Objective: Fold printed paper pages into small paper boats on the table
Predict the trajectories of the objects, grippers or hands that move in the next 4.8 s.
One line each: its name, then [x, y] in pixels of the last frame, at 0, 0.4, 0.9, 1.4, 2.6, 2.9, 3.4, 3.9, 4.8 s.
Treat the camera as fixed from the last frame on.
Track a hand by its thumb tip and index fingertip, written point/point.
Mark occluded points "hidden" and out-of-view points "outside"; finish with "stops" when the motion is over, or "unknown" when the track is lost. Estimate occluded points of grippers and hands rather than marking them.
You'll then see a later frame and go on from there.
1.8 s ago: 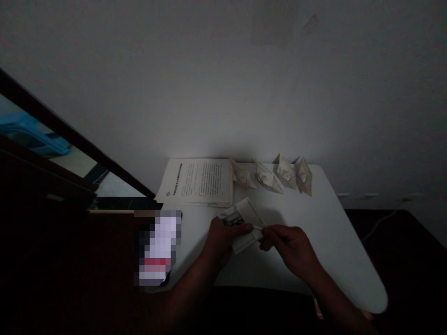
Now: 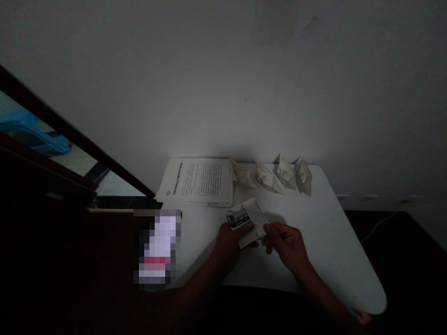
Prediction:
folded printed paper page: [248, 222] [246, 227] [252, 238] [254, 240] [254, 245] [256, 247] [256, 241] [258, 238] [259, 229]
left hand: [255, 224]/[256, 224] [253, 227]/[252, 223] [248, 235]/[247, 231] [251, 223]/[248, 234] [246, 221]/[241, 226] [247, 222]/[243, 227] [247, 214]/[245, 222] [248, 211]/[242, 226] [250, 219]/[242, 237]
right hand: [267, 227]/[266, 241] [263, 226]/[262, 240] [265, 235]/[266, 242] [267, 230]/[266, 234] [269, 234]/[268, 235] [269, 235]/[269, 235] [270, 230]/[269, 232] [271, 229]/[269, 228] [275, 225]/[274, 226]

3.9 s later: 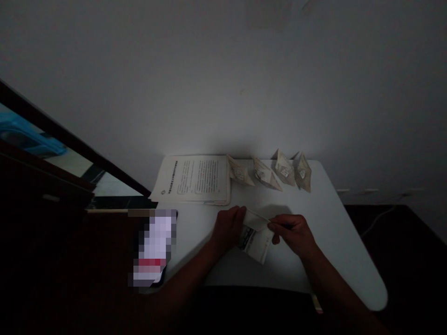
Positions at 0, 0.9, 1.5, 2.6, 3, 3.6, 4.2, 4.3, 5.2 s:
folded printed paper page: [256, 236] [256, 228] [256, 214] [260, 213] [261, 209] [261, 210] [261, 208] [261, 207] [255, 212]
left hand: [245, 209]/[239, 225] [247, 218]/[239, 236] [259, 228]/[253, 233] [261, 230]/[252, 242] [251, 219]/[243, 235] [247, 216]/[238, 231] [253, 220]/[245, 238] [253, 221]/[243, 238] [245, 208]/[243, 217]
right hand: [269, 227]/[267, 226] [273, 223]/[272, 224] [275, 215]/[277, 218] [274, 226]/[281, 228] [276, 222]/[283, 225] [275, 222]/[281, 226] [275, 221]/[281, 223] [275, 221]/[280, 224] [270, 225]/[273, 222]

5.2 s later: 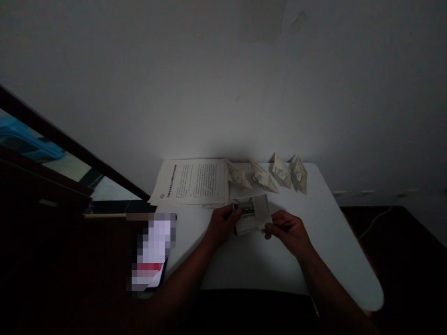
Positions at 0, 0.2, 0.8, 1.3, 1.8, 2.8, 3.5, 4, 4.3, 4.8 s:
folded printed paper page: [252, 214] [251, 212] [249, 215] [253, 219] [254, 219] [255, 238] [249, 237] [245, 233] stops
left hand: [242, 211]/[241, 219] [239, 206]/[241, 211] [232, 204]/[236, 211] [243, 214]/[240, 217] [238, 208]/[238, 212] [247, 247]/[253, 232] [241, 243]/[249, 224] [240, 240]/[237, 222] [239, 236]/[233, 218] [234, 233]/[227, 228]
right hand: [267, 227]/[270, 224] [266, 230]/[268, 221] [267, 226]/[268, 225] [271, 219]/[271, 219] [271, 220]/[271, 220] [268, 233]/[264, 227] [262, 246]/[253, 237] [256, 250]/[254, 238] [253, 251]/[248, 244] [252, 252]/[246, 247]

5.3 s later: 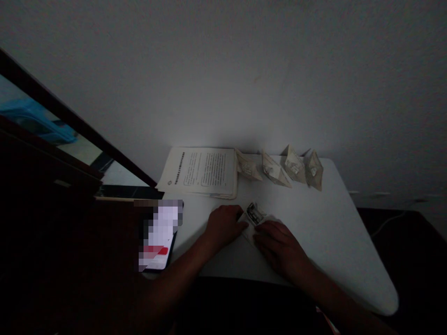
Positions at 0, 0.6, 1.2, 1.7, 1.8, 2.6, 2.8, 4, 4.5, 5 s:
left hand: [245, 224]/[240, 220] [239, 217]/[243, 211] [248, 213]/[252, 207] [252, 214]/[254, 210] [254, 214]/[256, 207] [252, 199]/[254, 201] [254, 203]/[256, 203] [233, 219]/[233, 218] [240, 211]/[240, 210] [249, 202]/[246, 202]

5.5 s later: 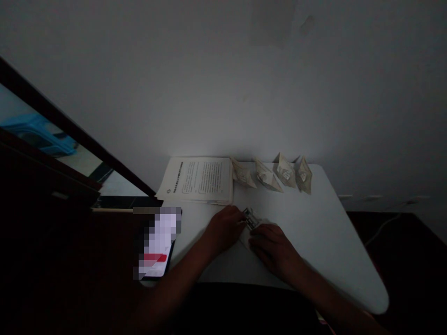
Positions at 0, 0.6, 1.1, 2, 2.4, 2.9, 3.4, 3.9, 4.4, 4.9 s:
left hand: [244, 225]/[246, 222] [245, 241]/[247, 238] [239, 235]/[241, 237] [237, 221]/[231, 226] [236, 218]/[231, 222] [238, 217]/[231, 222] [242, 216]/[241, 213] [241, 219]/[247, 208] stops
right hand: [255, 248]/[249, 244] [267, 246]/[254, 237] [266, 235]/[259, 234] [258, 218]/[259, 223] [258, 215]/[261, 220] [257, 215]/[261, 219] [257, 214]/[261, 218] [257, 215]/[261, 218] [252, 215]/[260, 215] [252, 220]/[258, 214]

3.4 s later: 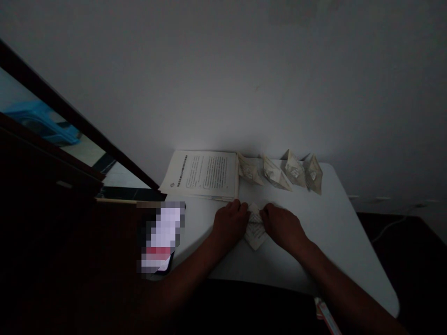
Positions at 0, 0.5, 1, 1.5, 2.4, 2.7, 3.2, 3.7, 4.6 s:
left hand: [248, 213]/[246, 210] [246, 216]/[253, 205] [247, 215]/[254, 204] [248, 216]/[254, 204] [254, 223]/[253, 203] [245, 221]/[253, 203] [232, 214]/[253, 205] [252, 214]/[252, 205] [253, 213]/[251, 209]
right hand: [263, 212]/[267, 216] [263, 212]/[267, 216] [258, 212]/[265, 212] [258, 218]/[264, 212] [259, 222]/[261, 213] [258, 221]/[261, 213] [259, 222]/[261, 214] [259, 221]/[261, 213] [268, 222]/[267, 216]

